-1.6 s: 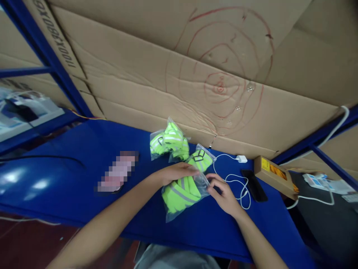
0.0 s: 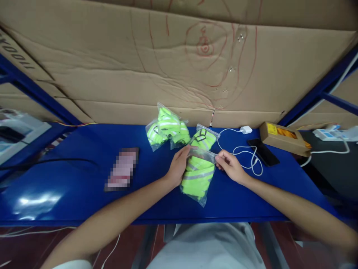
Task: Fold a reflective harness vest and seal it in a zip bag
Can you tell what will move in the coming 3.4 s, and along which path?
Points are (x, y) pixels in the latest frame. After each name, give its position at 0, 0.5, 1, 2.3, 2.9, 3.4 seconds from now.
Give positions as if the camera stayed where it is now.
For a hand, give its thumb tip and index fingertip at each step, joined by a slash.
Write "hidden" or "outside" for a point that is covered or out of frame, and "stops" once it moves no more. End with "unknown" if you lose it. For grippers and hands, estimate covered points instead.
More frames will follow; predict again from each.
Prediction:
clear zip bag with neon yellow reflective vest: (198, 175) (199, 178) (200, 184) (202, 195) (202, 196) (203, 193)
left hand: (191, 146)/(197, 148) (196, 148)/(198, 154) (204, 157)/(203, 159) (212, 171)/(209, 171) (212, 171)/(210, 171) (206, 169)/(210, 161)
right hand: (216, 157)/(218, 162) (219, 160)/(219, 162) (219, 166)/(220, 168) (215, 175)/(216, 175) (212, 173)/(211, 174) (215, 164)/(215, 163)

